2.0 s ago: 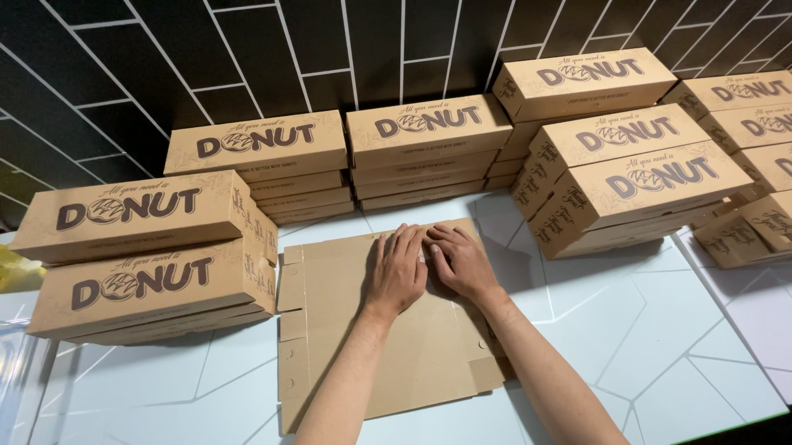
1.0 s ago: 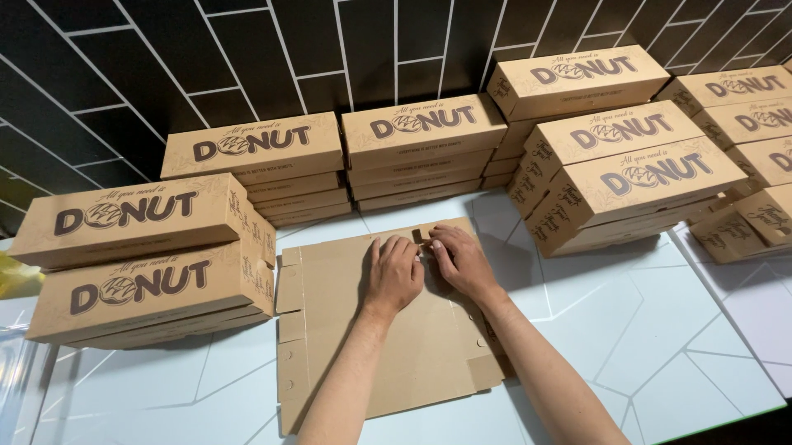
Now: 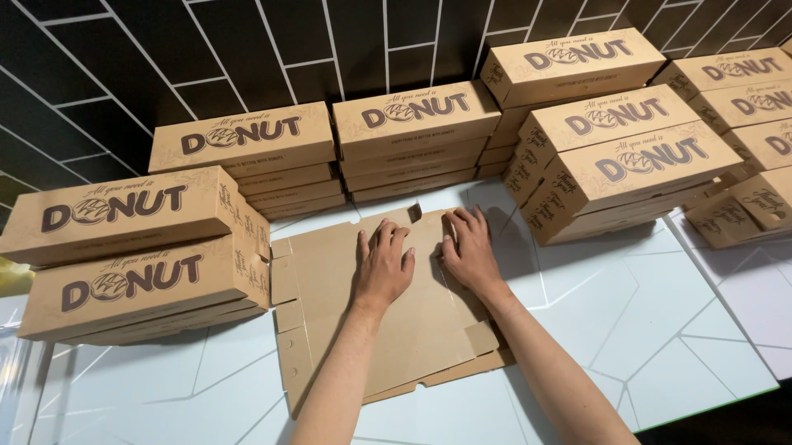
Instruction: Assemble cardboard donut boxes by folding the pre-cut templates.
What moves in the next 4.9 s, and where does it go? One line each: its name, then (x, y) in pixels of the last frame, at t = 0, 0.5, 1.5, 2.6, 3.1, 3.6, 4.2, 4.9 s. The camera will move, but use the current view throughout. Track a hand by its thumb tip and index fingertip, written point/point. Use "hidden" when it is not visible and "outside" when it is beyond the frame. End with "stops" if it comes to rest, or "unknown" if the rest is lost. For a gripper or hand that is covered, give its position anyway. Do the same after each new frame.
left hand: (412, 252)/(408, 234) (421, 255)/(419, 238) (429, 262)/(438, 246) (416, 270)/(424, 237) (416, 268)/(418, 226) (416, 269)/(422, 230) (419, 269)/(424, 242) (419, 271)/(419, 274)
right hand: (447, 240)/(446, 217) (436, 243)/(439, 215) (426, 260)/(437, 214) (434, 258)/(432, 267) (433, 261)/(434, 271) (432, 265)/(430, 269) (442, 262)/(440, 277) (439, 253)/(424, 235)

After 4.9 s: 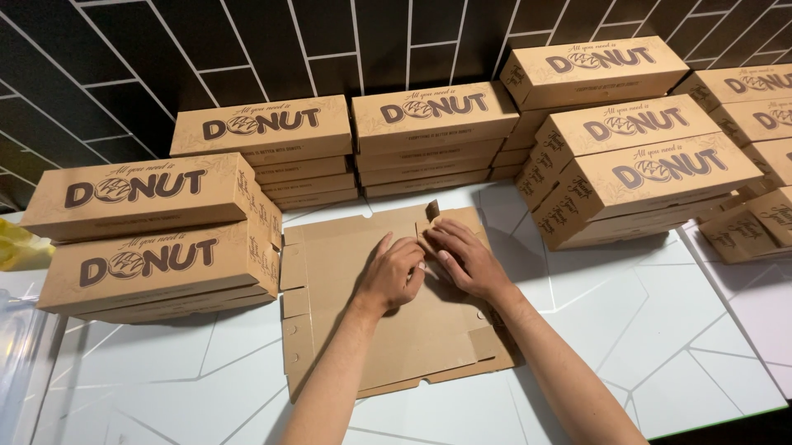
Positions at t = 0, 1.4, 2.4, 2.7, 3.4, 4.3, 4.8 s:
left hand: (421, 270)/(421, 272) (426, 260)/(427, 233) (426, 262)/(430, 244) (432, 267)/(424, 267) (427, 266)/(416, 278) (430, 265)/(430, 259) (429, 266)/(431, 249)
right hand: (442, 252)/(428, 234) (441, 258)/(440, 274) (433, 257)/(429, 257) (441, 254)/(432, 253) (434, 256)/(423, 238) (437, 260)/(446, 273) (437, 263)/(444, 277)

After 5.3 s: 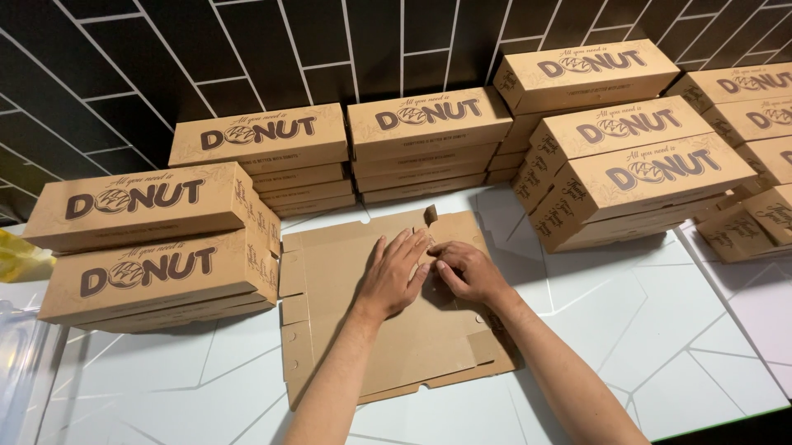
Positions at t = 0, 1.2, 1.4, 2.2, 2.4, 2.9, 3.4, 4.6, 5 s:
brown cardboard donut box template: (380, 309) (379, 310) (380, 310) (379, 311) (379, 312) (377, 310) (378, 300) (377, 288) (377, 288)
left hand: (426, 265)/(428, 244) (431, 269)/(426, 263) (429, 272)/(421, 278) (427, 272)/(428, 249) (429, 272)/(421, 279) (420, 265)/(415, 270) (428, 290)/(420, 261) (419, 284)/(431, 269) (418, 285)/(434, 256)
right hand: (438, 262)/(440, 275) (442, 259)/(426, 258) (435, 257)/(423, 245) (441, 256)/(433, 268) (433, 258)/(422, 245) (459, 252)/(433, 238) (474, 268)/(460, 254) (451, 279)/(438, 267) (450, 284)/(440, 279)

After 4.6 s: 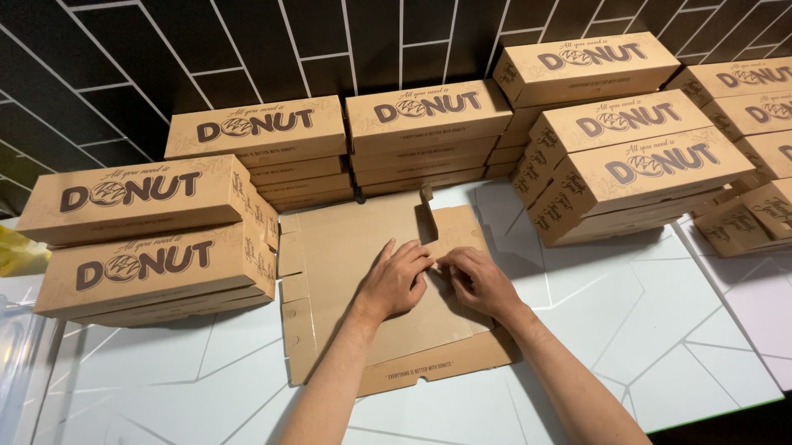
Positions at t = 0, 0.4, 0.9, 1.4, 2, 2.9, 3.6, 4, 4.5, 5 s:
left hand: (419, 280)/(431, 265) (418, 280)/(435, 252) (418, 280)/(434, 254) (417, 280)/(435, 242) (418, 280)/(432, 256) (420, 277)/(434, 242) (420, 277)/(424, 275) (418, 278)/(431, 260) (418, 277)/(427, 268) (418, 276)/(424, 273)

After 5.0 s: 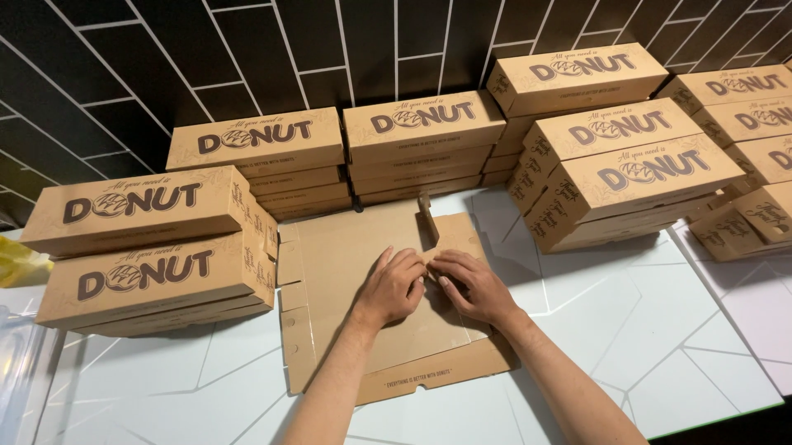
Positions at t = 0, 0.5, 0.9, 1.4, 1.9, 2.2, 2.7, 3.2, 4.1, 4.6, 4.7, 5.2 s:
brown cardboard donut box template: (376, 292) (376, 291) (377, 290) (377, 291) (373, 293) (369, 293) (371, 270) (369, 256) stops
left hand: (416, 282)/(422, 279) (419, 281)/(425, 272) (421, 281)/(430, 258) (426, 285)/(430, 262) (432, 292)/(420, 283) (442, 327)/(416, 302) (443, 303)/(426, 271) (433, 282)/(421, 252) (425, 294)/(434, 271) (424, 294)/(430, 273) (425, 294)/(433, 262) (423, 294)/(432, 261)
right hand: (441, 279)/(429, 265) (440, 280)/(429, 266) (440, 281)/(436, 278) (440, 283)/(437, 278) (447, 269)/(448, 254) (425, 235)/(435, 218) (455, 224)/(456, 221) (467, 264)/(466, 248) (445, 276)/(434, 248) (445, 273)/(435, 250) (441, 278)/(433, 265) (441, 277)/(442, 272)

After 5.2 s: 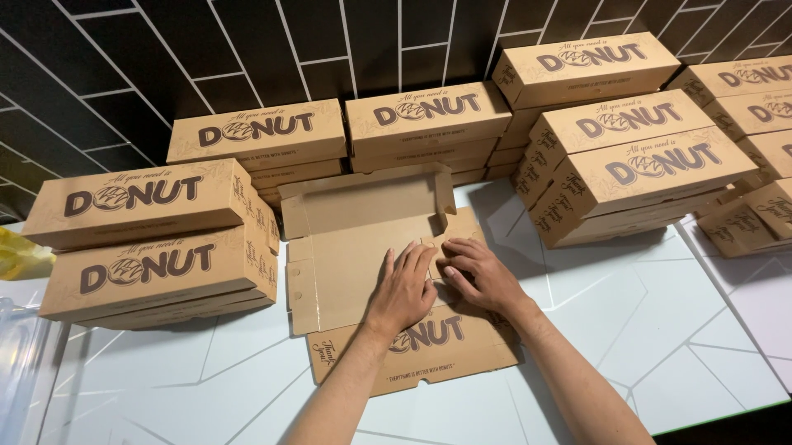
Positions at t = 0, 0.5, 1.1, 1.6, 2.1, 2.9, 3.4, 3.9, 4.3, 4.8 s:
left hand: (427, 287)/(436, 253) (428, 285)/(434, 244) (427, 286)/(436, 249) (428, 286)/(434, 267) (428, 285)/(435, 255) (428, 285)/(431, 275) (428, 285)/(432, 274) (427, 285)/(434, 269) (427, 284)/(436, 263) (426, 282)/(436, 259)
right hand: (445, 270)/(446, 265) (455, 272)/(439, 255) (456, 273)/(437, 249) (445, 271)/(443, 263) (445, 270)/(445, 271) (448, 269)/(437, 248) (445, 274)/(437, 248) (451, 268)/(444, 243) (447, 274)/(443, 272) (447, 275)/(449, 278)

